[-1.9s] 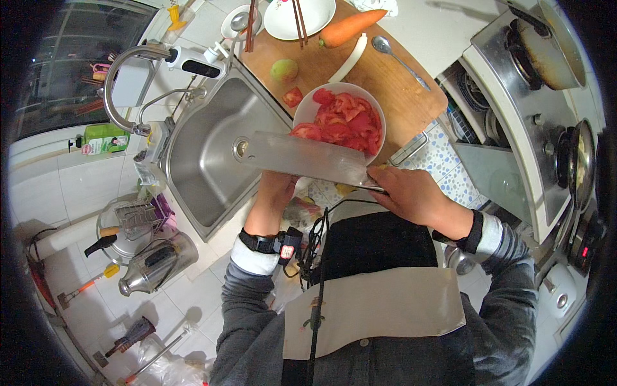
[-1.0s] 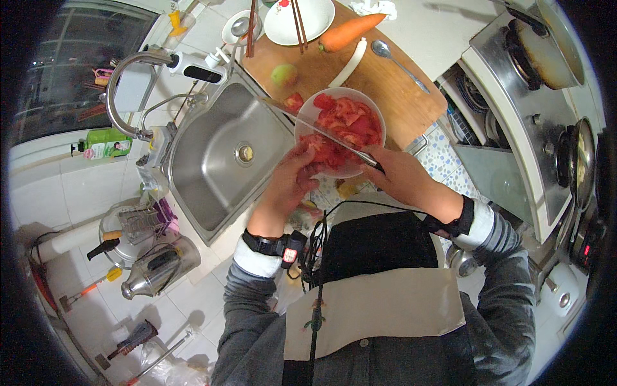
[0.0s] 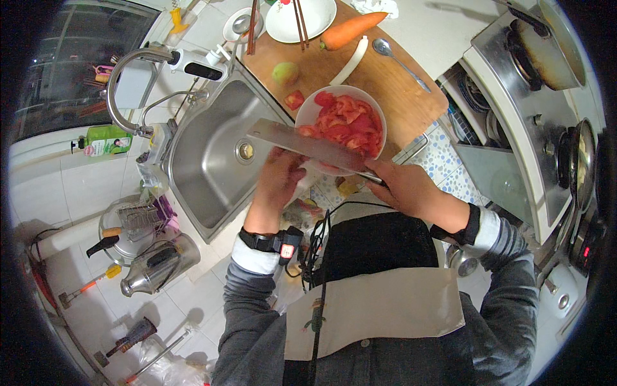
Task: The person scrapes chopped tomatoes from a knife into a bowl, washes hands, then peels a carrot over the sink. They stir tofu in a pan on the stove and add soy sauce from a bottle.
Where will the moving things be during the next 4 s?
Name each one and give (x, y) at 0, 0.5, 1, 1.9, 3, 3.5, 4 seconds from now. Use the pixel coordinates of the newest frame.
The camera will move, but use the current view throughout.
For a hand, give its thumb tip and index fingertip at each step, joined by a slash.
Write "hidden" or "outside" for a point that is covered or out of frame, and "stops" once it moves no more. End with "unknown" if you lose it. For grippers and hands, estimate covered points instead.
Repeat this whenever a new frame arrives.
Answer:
steel cleaver: (310, 148) (303, 148) (297, 148) (313, 153) (314, 149) (322, 127) (314, 144)
tomato chunk: (306, 132) hidden hidden hidden hidden (313, 144) hidden
right hand: (366, 184)/(370, 166) (369, 190)/(370, 169) (366, 188)/(367, 168) (373, 192)/(372, 166) (377, 191)/(376, 167) (367, 171)/(369, 155) (374, 190)/(374, 169)

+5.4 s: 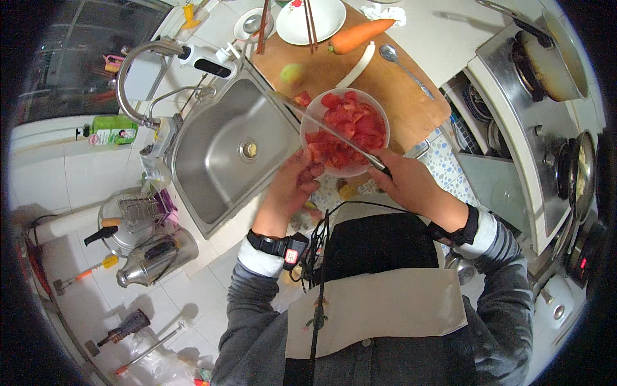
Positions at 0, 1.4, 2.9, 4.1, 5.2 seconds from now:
steel cleaver: (328, 128) (375, 116) (347, 136) (268, 138) (239, 147)
tomato chunk: (312, 154) hidden (259, 230) hidden hidden
left hand: (306, 150)/(315, 148) (284, 226)/(279, 220) (274, 225)/(272, 227) (226, 56)/(240, 58) (200, 124)/(205, 117)
right hand: (371, 172)/(376, 160) (402, 188)/(408, 176) (388, 193)/(393, 175) (293, 162)/(293, 157) (269, 147)/(268, 142)

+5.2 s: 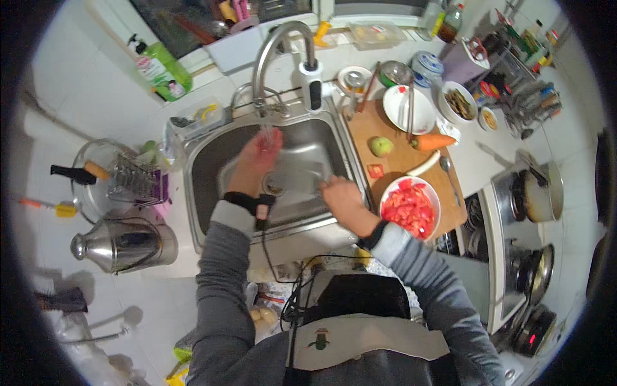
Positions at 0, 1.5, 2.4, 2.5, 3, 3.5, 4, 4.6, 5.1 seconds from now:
steel cleaver: (297, 180) (262, 170) (275, 150) (272, 149) (294, 160) (287, 152) (285, 175) (309, 203) (313, 199)
left hand: (260, 134)/(269, 131) (298, 181)/(292, 160) (266, 185)/(255, 171) (289, 190)/(280, 171) (288, 167)/(274, 148) (295, 163)/(286, 141) (248, 191)/(247, 190) (331, 115)/(332, 116) (339, 100)/(332, 100)
right hand: (330, 195)/(328, 190) (311, 186)/(305, 172) (300, 160)/(301, 172) (300, 158)/(299, 169) (320, 174)/(318, 185) (312, 166)/(310, 176) (321, 199)/(325, 194) (322, 218)/(322, 211) (329, 219)/(327, 213)

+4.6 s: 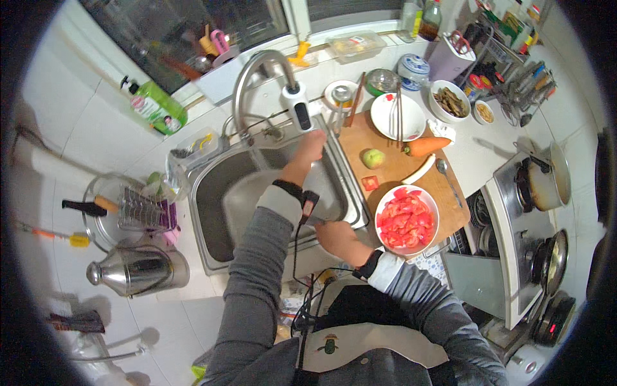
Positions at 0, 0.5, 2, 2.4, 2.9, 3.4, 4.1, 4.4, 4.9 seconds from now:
steel cleaver: (308, 221) (312, 217) (478, 207) (507, 216) (520, 223) (518, 219) (490, 216) (457, 233) (403, 222)
white bowl of chopped tomatoes: (406, 220) (406, 220) (406, 219) (452, 202) (481, 166) (477, 159) stops
large carrot: (426, 146) (426, 146) (426, 146) (426, 146) (426, 146) (426, 146) (422, 144) (439, 145) (352, 183)
left hand: (321, 134)/(323, 134) (329, 117)/(323, 117) (379, 236)/(375, 217) (421, 215)/(420, 201) (465, 179)/(463, 170) (465, 172)/(460, 163) (423, 144)/(423, 135) (438, 146)/(440, 138) (348, 172)/(339, 162)
right hand: (322, 234)/(323, 227) (329, 235)/(328, 229) (477, 272)/(489, 252) (495, 274)/(507, 257) (507, 277)/(520, 261) (507, 272)/(518, 257) (492, 270)/(501, 253) (476, 274)/(479, 257) (439, 240)/(433, 227)

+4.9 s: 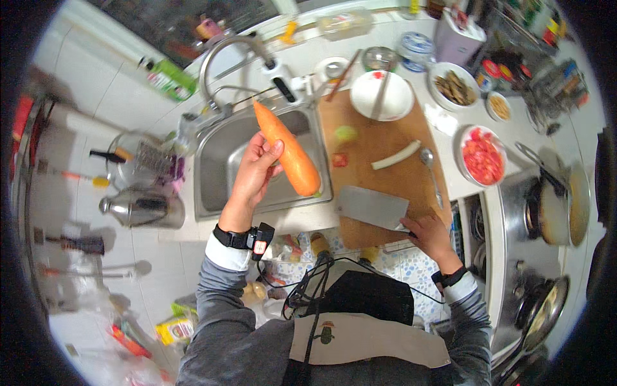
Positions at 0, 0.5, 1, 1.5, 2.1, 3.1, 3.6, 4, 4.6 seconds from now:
steel cleaver: (372, 207) (366, 193) (385, 193) (402, 208) (383, 211) (376, 211) (386, 198) (385, 196) (369, 202)
large carrot: (288, 152) (223, 183) (283, 200) (356, 201) (360, 217) (361, 213) (350, 201) (339, 196) (340, 193)
left hand: (279, 141)/(282, 132) (203, 177)/(211, 171) (263, 191)/(275, 194) (332, 199)/(340, 200) (346, 225)/(351, 202) (356, 222)/(364, 194) (349, 212)/(347, 186) (320, 190)/(328, 189) (322, 192)/(325, 190)
right hand: (409, 238)/(405, 222) (409, 220)/(406, 203) (396, 253)/(404, 242) (395, 269)/(403, 265) (381, 270)/(393, 259) (383, 267)/(392, 264) (389, 251)/(398, 244) (389, 257)/(400, 250) (377, 253)/(386, 252)

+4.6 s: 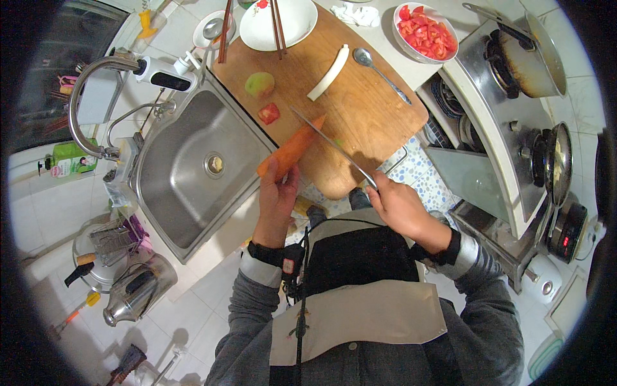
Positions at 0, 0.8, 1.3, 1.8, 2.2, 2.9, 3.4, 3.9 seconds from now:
steel cleaver: (328, 141) (323, 171) (337, 153) (320, 170) stops
large carrot: (291, 149) (226, 181) (220, 202) (196, 256) (211, 323) (253, 323) (259, 319) (248, 318)
round carrot stem end: (335, 144) (335, 144) (335, 144) (306, 160) (283, 173) hidden hidden hidden
pointed carrot tip: hidden (312, 116) (312, 116) (313, 112) (272, 158) hidden hidden hidden
left hand: (271, 160)/(274, 155) (194, 194)/(209, 179) (191, 220)/(200, 207) (179, 280)/(182, 267) (207, 344)/(206, 329) (253, 339)/(252, 328) (259, 334)/(260, 322) (247, 333)/(248, 322)
right hand: (369, 190)/(378, 182) (381, 189)/(369, 164) (388, 152)/(378, 130) (325, 119)/(309, 99) (284, 157)/(270, 146) (244, 247)/(240, 248) (258, 235)/(258, 231) (255, 253)/(251, 249)

